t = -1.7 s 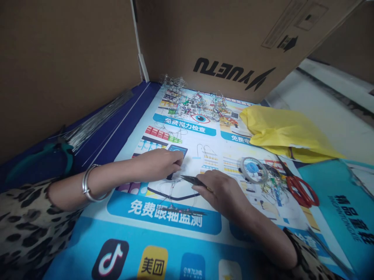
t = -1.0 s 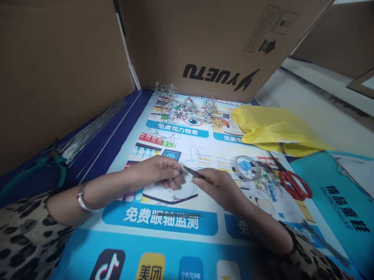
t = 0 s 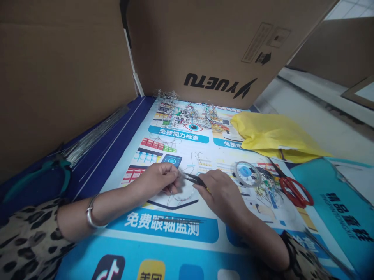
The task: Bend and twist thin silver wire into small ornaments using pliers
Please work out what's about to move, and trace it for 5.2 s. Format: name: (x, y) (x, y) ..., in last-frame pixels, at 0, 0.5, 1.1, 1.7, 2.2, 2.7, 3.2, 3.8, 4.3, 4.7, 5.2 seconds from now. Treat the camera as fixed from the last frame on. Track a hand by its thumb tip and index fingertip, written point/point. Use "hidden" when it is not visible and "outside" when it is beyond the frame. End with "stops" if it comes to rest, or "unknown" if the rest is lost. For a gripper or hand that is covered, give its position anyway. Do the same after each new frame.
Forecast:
silver wire ring ornament: (181, 189) (182, 190) (182, 193) (181, 194) (181, 194) (182, 193) (182, 192) (181, 192) (181, 191) (181, 191) (179, 182)
left hand: (181, 172)/(179, 178) (183, 177)/(179, 183) (184, 181)/(179, 185) (183, 184)/(180, 188) (182, 182)/(179, 187) (184, 180)/(180, 185) (184, 179)/(181, 186) (185, 180)/(180, 185) (186, 180)/(181, 187) (186, 181)/(181, 187) (179, 168)/(177, 174)

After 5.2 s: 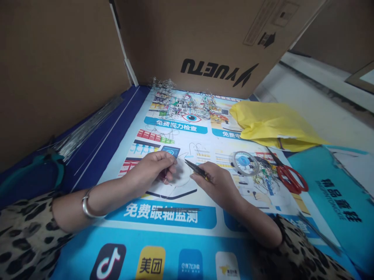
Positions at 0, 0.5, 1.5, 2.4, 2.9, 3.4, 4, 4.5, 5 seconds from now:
needle-nose pliers with yellow handles: (199, 171) (200, 174) (199, 174) (206, 169) (205, 166) (203, 173) stops
silver wire ring ornament: (177, 173) (178, 171) (178, 174) (183, 178) (187, 185) (187, 187) (186, 188) (189, 188) (190, 185)
left hand: (177, 159)/(175, 165) (175, 157)/(175, 162) (174, 158)/(175, 164) (180, 162)/(178, 171) (185, 173)/(180, 184) (186, 172)/(185, 183) (184, 175)/(184, 185) (186, 175)/(185, 184) (188, 180)/(187, 179)
right hand: (194, 174)/(200, 178) (183, 184)/(195, 176) (186, 181)/(196, 177) (195, 175)/(202, 172) (199, 176)/(193, 163) (202, 191)/(189, 166) (199, 195)/(189, 165) (196, 184)/(193, 176) (199, 184)/(196, 180)

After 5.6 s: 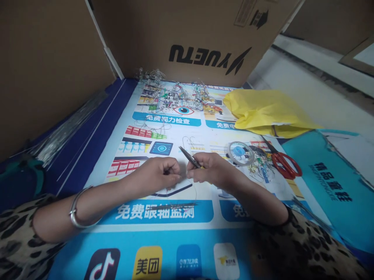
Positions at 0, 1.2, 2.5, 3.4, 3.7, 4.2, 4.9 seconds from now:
needle-nose pliers with yellow handles: (193, 161) (192, 157) (190, 152) (191, 161) (189, 163) (200, 175) (194, 178)
silver wire ring ornament: (183, 182) (182, 178) (182, 181) (179, 183) (179, 184) (177, 185) (174, 186)
left hand: (182, 178)/(175, 180) (178, 179)/(172, 176) (185, 175)/(183, 182) (182, 174)/(175, 180) (179, 177)/(176, 183) (181, 178)/(180, 181) (180, 180)/(176, 184)
right hand: (190, 175)/(189, 173) (187, 170)/(188, 168) (179, 163)/(182, 161) (185, 171)/(185, 170) (187, 173)/(185, 173) (200, 179)/(197, 180) (201, 179)/(195, 181)

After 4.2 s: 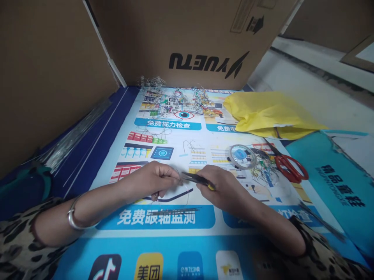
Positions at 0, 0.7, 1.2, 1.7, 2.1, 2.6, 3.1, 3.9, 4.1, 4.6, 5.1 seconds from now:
needle-nose pliers with yellow handles: (200, 180) (194, 183) (194, 183) (194, 184) (194, 182) (194, 187) (192, 189) (195, 183) (196, 183) (195, 187) (195, 183)
silver wire ring ornament: (176, 190) (174, 191) (175, 189) (175, 190) (175, 188) (172, 185) stops
left hand: (181, 183)/(180, 186) (180, 185)/(176, 189) (178, 184)/(174, 187) (177, 186)/(175, 188) (177, 184)/(174, 187) (176, 189)/(175, 192) (172, 193)/(174, 196) (177, 181)/(174, 182) (178, 180)/(176, 183) (176, 188)/(175, 192) (177, 182)/(175, 184)
right hand: (201, 184)/(198, 185) (201, 184)/(196, 185) (200, 184)/(196, 185) (200, 186)/(195, 187) (197, 186)/(195, 186) (195, 189)/(193, 190) (194, 190)/(192, 191) (193, 187)/(195, 189) stops

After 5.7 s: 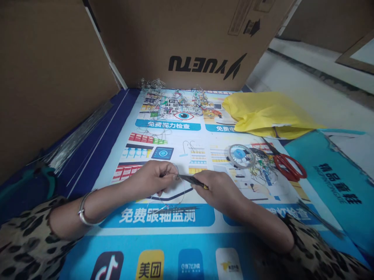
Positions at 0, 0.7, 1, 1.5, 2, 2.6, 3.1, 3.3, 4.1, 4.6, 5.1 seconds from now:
needle-nose pliers with yellow handles: (194, 180) (196, 174) (194, 179) (195, 184) (193, 169) (184, 160) (186, 161) (185, 163) (183, 161) (185, 161) (187, 165)
left hand: (177, 180)/(173, 181) (171, 167)/(170, 165) (167, 159)/(165, 163) (164, 154)/(165, 152) (160, 183)/(166, 177) (162, 188)/(169, 180) (160, 188)/(169, 181) (157, 186)/(169, 179) (153, 189)/(167, 183) (152, 190)/(167, 184) (173, 188)/(174, 163)
right hand: (194, 183)/(195, 187) (193, 179)/(191, 172) (191, 184)/(190, 176) (193, 189)/(192, 180) (190, 175)/(191, 168) (181, 164)/(185, 162) (184, 166)/(186, 161) (183, 168)/(185, 163) (180, 165)/(181, 160) (181, 165)/(183, 161) (185, 169)/(188, 167)

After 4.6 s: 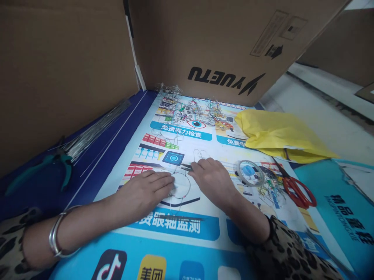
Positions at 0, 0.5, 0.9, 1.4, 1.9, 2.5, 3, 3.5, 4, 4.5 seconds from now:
needle-nose pliers with yellow handles: (195, 169) (196, 173) (197, 175) (224, 164) (220, 164) (221, 166) (221, 166) (212, 167) (202, 176) (207, 175)
small hooked silver wire piece: (201, 154) (201, 154) (201, 154) (201, 154) (201, 154) (201, 154) (203, 155) (191, 156) (184, 159) (185, 164)
left hand: (161, 194)/(175, 189) (182, 195)/(185, 170) (180, 194)/(185, 169) (177, 193)/(187, 171) (169, 180)/(180, 169) (169, 176)/(177, 171) (167, 176)/(176, 171) (184, 154)/(182, 138) (185, 148)/(193, 151) (190, 152)/(196, 158)
right hand: (191, 172)/(193, 169) (195, 178)/(197, 176) (195, 179)/(198, 177) (222, 165)/(225, 167) (219, 168)/(222, 170) (218, 167)/(223, 169) (219, 169)/(221, 172) (209, 173)/(211, 168) (199, 181)/(200, 174) (211, 176)/(207, 167)

